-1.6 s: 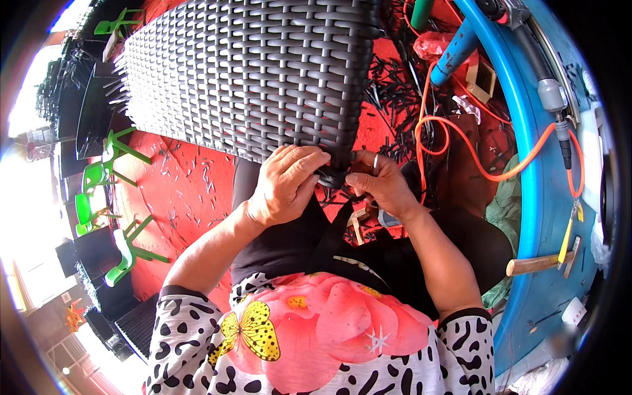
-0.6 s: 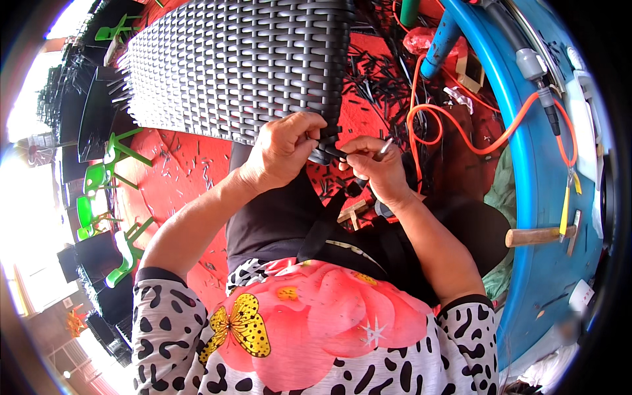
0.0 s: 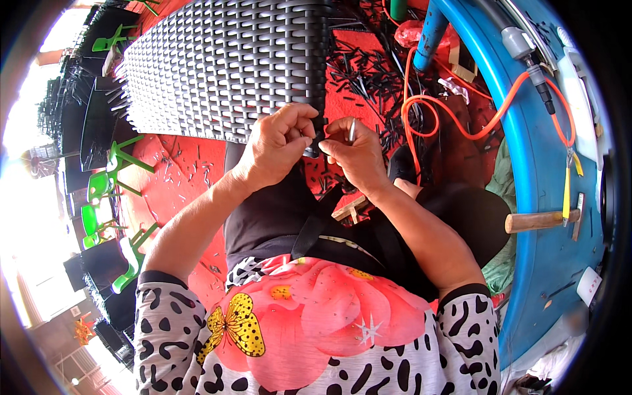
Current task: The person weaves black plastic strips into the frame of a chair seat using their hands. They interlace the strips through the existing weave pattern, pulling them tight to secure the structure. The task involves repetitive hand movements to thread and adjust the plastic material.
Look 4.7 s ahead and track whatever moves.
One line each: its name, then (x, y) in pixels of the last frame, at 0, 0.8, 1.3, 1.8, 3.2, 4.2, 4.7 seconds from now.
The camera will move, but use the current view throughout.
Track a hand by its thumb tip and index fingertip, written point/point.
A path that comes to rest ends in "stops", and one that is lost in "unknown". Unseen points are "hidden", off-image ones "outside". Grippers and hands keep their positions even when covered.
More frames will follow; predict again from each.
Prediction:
black woven chair seat panel: (225, 71) (223, 75) (221, 81) (213, 79) (241, 87) (249, 94) (249, 91)
long black plastic strip: (318, 139) (319, 142) (329, 141) (333, 152) (343, 165) (351, 161) (351, 158)
small metal scissors: (352, 133) (359, 133) (363, 132) (364, 139) (381, 142) hidden hidden
left hand: (302, 139)/(311, 115) (298, 176)/(306, 142) (304, 175)/(311, 147) (274, 149)/(277, 131) (327, 149)/(335, 142) (331, 154)/(336, 137) (330, 156)/(335, 142)
right hand: (320, 141)/(326, 135) (324, 139)/(331, 137) (330, 144)/(333, 138) (335, 151)/(337, 140) (355, 136)/(354, 124) (354, 133)/(347, 127) (357, 141)/(345, 134)

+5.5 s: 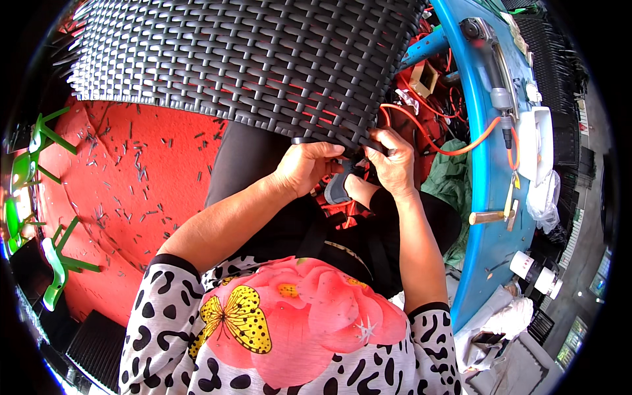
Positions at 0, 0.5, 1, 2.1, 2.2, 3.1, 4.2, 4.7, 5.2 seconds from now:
black woven chair seat panel: (252, 61) (239, 53) (235, 50) (210, 44) (208, 42) (234, 40) (219, 36) stops
long black plastic strip: (375, 146) (375, 150) (371, 153) (366, 151) (367, 151) (366, 152) (377, 160) (442, 228) hidden
left hand: (339, 148)/(345, 139) (338, 148)/(346, 133) (338, 147)/(347, 131) (343, 146)/(350, 134) (344, 145)/(350, 135) (335, 142)/(346, 140) (354, 198)/(366, 176) (398, 217)/(418, 191) (362, 88)/(377, 88)
right hand: (362, 146)/(365, 135) (366, 149)/(370, 137) (362, 152)/(364, 142) (374, 147)/(371, 150) (374, 146)/(371, 149) (371, 152)/(372, 161) (384, 163)/(387, 170) (492, 291)/(494, 295) (541, 342)/(547, 334)

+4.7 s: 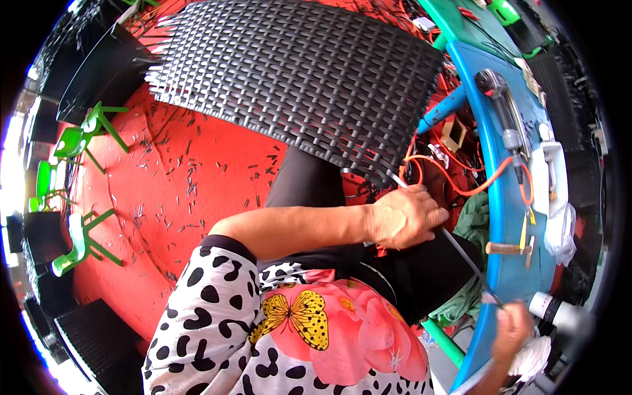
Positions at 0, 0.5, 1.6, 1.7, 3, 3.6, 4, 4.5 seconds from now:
black woven chair seat panel: (296, 84) (296, 84) (355, 90) stops
long black plastic strip: (459, 249) hidden (375, 187) (376, 187) (383, 166) stops
left hand: (422, 236)/(438, 212) (396, 128)/(406, 128) (362, 188)/(379, 181) (362, 188)/(379, 181) (378, 164)/(378, 161) stops

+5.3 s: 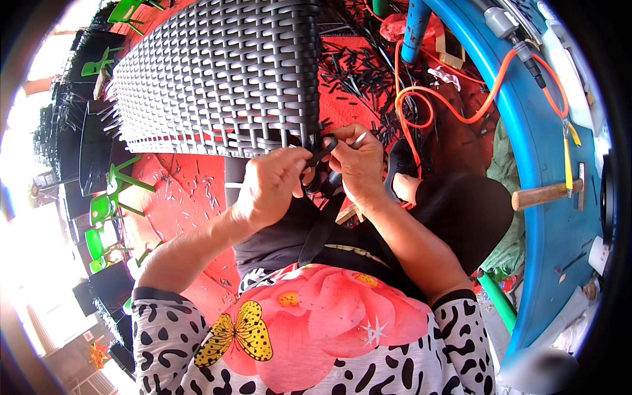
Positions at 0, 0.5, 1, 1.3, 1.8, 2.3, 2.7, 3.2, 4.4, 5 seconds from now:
black woven chair seat panel: (222, 79) (222, 79) (222, 79) (216, 80) (212, 87) (209, 92) (201, 89) (195, 97) (204, 102) (207, 96)
left hand: (301, 162)/(308, 155) (306, 146)/(296, 149) (292, 144)/(286, 145) (299, 155)/(298, 153) (301, 159)/(297, 139) (306, 161)/(305, 139) (307, 165)/(307, 137) (309, 168)/(307, 135) (316, 179)/(309, 133) (314, 172)/(307, 135)
right hand: (327, 137)/(330, 139) (324, 138)/(329, 143) (323, 139)/(322, 136) (320, 146)/(317, 138) (323, 149)/(331, 154) (335, 141)/(341, 141) (340, 141)/(347, 142) (338, 138)/(341, 140) (338, 136)/(346, 125) (338, 130)/(341, 122)

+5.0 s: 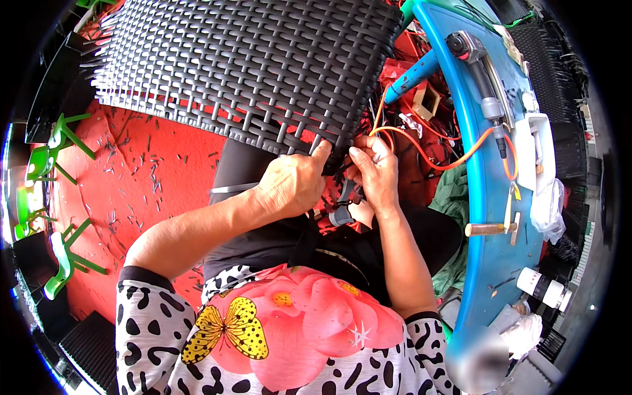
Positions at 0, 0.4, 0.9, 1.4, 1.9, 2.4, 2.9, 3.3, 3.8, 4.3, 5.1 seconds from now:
black woven chair seat panel: (252, 71) (247, 68) (243, 67) (243, 67) (243, 67) (238, 72) (239, 71) (240, 73) (272, 82) (323, 106) (361, 117)
long black plastic strip: (341, 163) (335, 153) (315, 135) (316, 138) (317, 132) (323, 135) (307, 137) (298, 141) (341, 158) (382, 197) (303, 226)
small metal scissors: (375, 160) (369, 165) (385, 179) (478, 212) (523, 232) stops
left hand: (319, 180)/(321, 145) (315, 168)/(320, 149) (296, 135)/(292, 128) (294, 138)/(290, 130) (294, 132)/(291, 126) (292, 133)/(291, 123) (264, 136)/(266, 127) (255, 132)/(252, 123) (293, 152)/(290, 142) (309, 195)/(308, 191) (216, 204)/(216, 200)
right hand: (351, 149)/(352, 143) (347, 157)/(354, 145) (380, 155)/(383, 149) (519, 204)/(523, 197) (385, 178)/(394, 161) (350, 159)/(355, 140) (350, 155)/(361, 140) (357, 144)/(346, 131) (411, 151)/(394, 143) (448, 194)/(443, 184) (377, 246)/(386, 246)

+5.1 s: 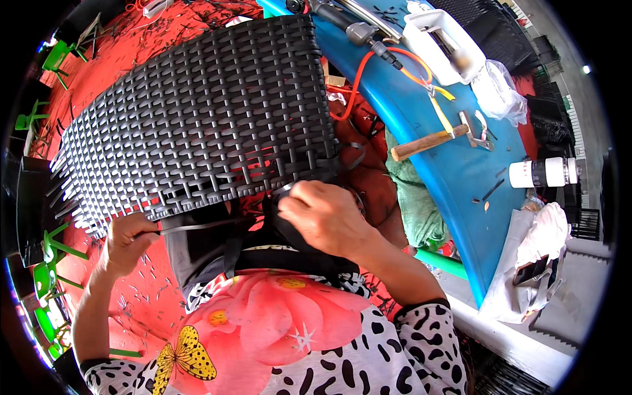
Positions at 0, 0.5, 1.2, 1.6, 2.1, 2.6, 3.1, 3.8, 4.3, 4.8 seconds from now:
long black plastic strip: (212, 226) (242, 237) (276, 219) (291, 212) (330, 158) (324, 156) (319, 154) (315, 155) (314, 153) (234, 162)
left hand: (153, 238)/(153, 235) (240, 252)/(237, 248) (251, 235)/(250, 230) (279, 217)/(277, 214) (305, 186)/(300, 157) (311, 189)/(300, 156) (317, 192)/(301, 157) (321, 196)/(300, 160) (302, 159)/(299, 163) (113, 179)/(114, 182)
right hand: (286, 216)/(292, 212) (272, 257)/(267, 229) (306, 226)/(304, 219) (302, 217)/(305, 210) (343, 166)/(345, 162) (338, 162)/(339, 158) (333, 158)/(332, 152) (330, 158)/(328, 149) (326, 158)/(326, 141) (363, 152)/(357, 144)

